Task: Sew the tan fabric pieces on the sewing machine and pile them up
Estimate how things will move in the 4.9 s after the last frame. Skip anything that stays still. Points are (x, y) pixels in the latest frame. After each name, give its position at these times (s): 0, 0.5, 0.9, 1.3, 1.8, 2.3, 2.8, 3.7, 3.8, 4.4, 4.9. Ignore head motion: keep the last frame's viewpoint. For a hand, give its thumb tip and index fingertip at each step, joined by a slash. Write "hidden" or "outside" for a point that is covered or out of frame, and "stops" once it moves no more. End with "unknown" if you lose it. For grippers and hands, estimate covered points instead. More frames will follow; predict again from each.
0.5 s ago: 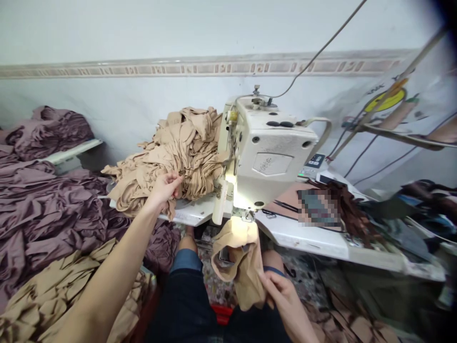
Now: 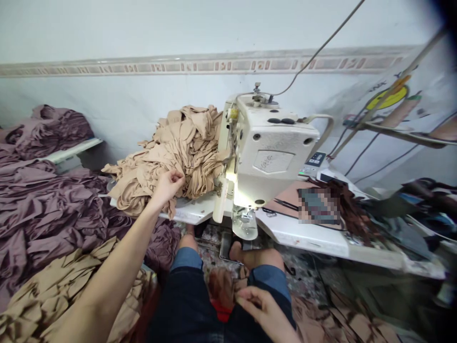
tan fabric piece: (179, 177) (195, 235) (230, 274) (230, 312) (240, 290) (244, 275) (247, 251) (241, 246) (238, 245) (229, 261) (242, 327)
left hand: (186, 178)/(184, 178) (214, 255)/(221, 249) (225, 263)/(229, 259) (227, 300)/(214, 301) (228, 269)/(233, 265) (227, 249)/(231, 258) (233, 226)/(227, 234) (228, 215)/(223, 217) (221, 221)/(218, 225) (221, 256)/(214, 265) (242, 317)/(235, 313)
right hand: (238, 298)/(237, 299) (206, 297)/(209, 302) (212, 278)/(218, 279) (229, 307)/(238, 317) (250, 272)/(253, 285) (263, 255)/(261, 264) (265, 232)/(264, 241) (268, 233)/(266, 235) (268, 241)/(264, 242) (239, 257)/(235, 260) (240, 329)/(255, 334)

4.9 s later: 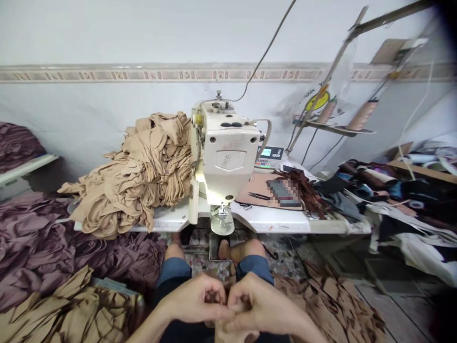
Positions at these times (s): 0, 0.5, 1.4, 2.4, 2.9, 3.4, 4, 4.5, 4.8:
tan fabric piece: (230, 322) (222, 286) (227, 245) (233, 262) (208, 291) hidden hidden hidden hidden
tan fabric piece: hidden hidden hidden hidden hidden (161, 180) (209, 302) (222, 272) (224, 295)
left hand: (230, 312)/(224, 311) (213, 267)/(221, 265) (214, 218)/(207, 221) (167, 210)/(166, 208) unknown
right hand: (228, 325)/(242, 324) (230, 263)/(236, 278) (236, 218)/(239, 229) (252, 261)/(254, 279) (235, 289)/(236, 289) (231, 297)/(232, 303) (200, 291)/(218, 303) (231, 267)/(243, 279) (232, 290)/(238, 290)

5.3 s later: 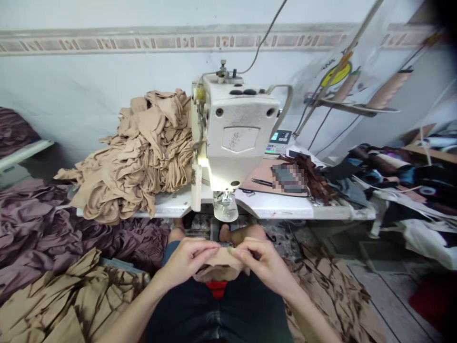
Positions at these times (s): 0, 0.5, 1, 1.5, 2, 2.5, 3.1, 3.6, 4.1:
tan fabric piece: (222, 264) (222, 249) (230, 227) (222, 230) (207, 228) (222, 267) (228, 288) (221, 263) (226, 238)
left hand: (215, 251)/(222, 250) (215, 227)/(216, 229) (218, 201)/(211, 202) (214, 199)/(211, 203) (197, 211)/(196, 218) (215, 259)/(207, 263) (223, 267)/(217, 276) (213, 236)/(221, 240) (217, 208)/(211, 213)
right hand: (233, 249)/(237, 264) (240, 221)/(240, 232) (242, 203)/(243, 215) (243, 206)/(243, 219) (219, 237)/(214, 241) (216, 270)/(226, 284) (233, 272)/(228, 268) (235, 238)/(236, 248) (240, 211)/(242, 219)

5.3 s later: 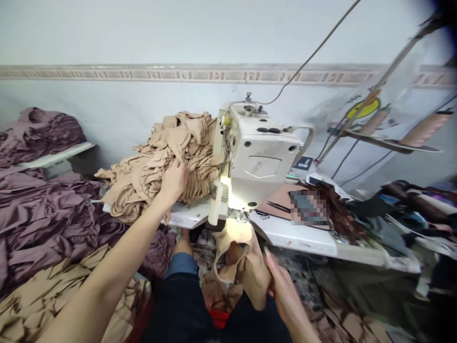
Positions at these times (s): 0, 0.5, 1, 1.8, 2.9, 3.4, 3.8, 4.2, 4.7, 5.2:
tan fabric piece: (243, 259) (228, 282) hidden hidden hidden hidden hidden hidden hidden hidden
tan fabric piece: (177, 152) (185, 174) (225, 280) (227, 269) (231, 281) (236, 259) (239, 252) (241, 244) (218, 240) (225, 271)
left hand: (186, 170)/(186, 170) (188, 180)/(186, 186) (221, 262)/(221, 263) (219, 263)/(225, 257) (219, 262)/(227, 264) (227, 234)/(227, 246) (229, 223)/(223, 226) (237, 214)/(226, 215) (202, 223)/(195, 228) (215, 269)/(205, 276)
right hand: (265, 257)/(262, 276) (254, 280)/(253, 285) (207, 293)/(214, 286) (224, 274)/(226, 272) (245, 264)/(248, 278) (253, 236)/(253, 247) (256, 226)/(259, 239) (258, 222)/(259, 234) (242, 266)/(237, 271) (223, 270)/(223, 276)

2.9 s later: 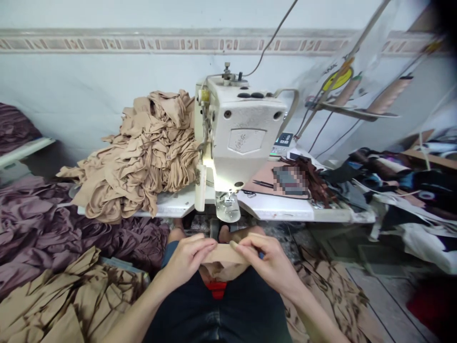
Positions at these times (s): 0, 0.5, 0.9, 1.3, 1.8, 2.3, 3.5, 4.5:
tan fabric piece: (224, 261) (227, 241) (229, 234) (230, 226) (208, 226) (217, 253) (224, 272) (228, 241)
left hand: (210, 247)/(219, 246) (216, 219)/(217, 230) (217, 207)/(211, 211) (224, 197)/(214, 199) (190, 211)/(184, 217) (208, 254)/(199, 262) (220, 259)/(214, 263) (219, 208)/(212, 212)
right hand: (236, 244)/(240, 256) (241, 216)/(242, 226) (244, 206)/(248, 218) (246, 202)/(248, 213) (233, 245)/(230, 251) (215, 254)/(216, 258) (226, 262)/(231, 270) (243, 211)/(242, 219)

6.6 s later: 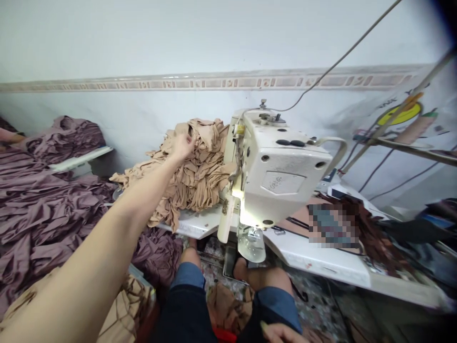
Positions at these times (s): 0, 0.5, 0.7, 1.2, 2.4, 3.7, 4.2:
tan fabric piece: (193, 136) (160, 213) (211, 300) (237, 321) (246, 295) (250, 266) (234, 272)
left hand: (194, 134)/(192, 138) (194, 237)/(198, 233) (218, 291)/(222, 289) (234, 301)/(228, 309) (237, 262)/(237, 277) (233, 232)/(228, 232) (219, 249)/(216, 258)

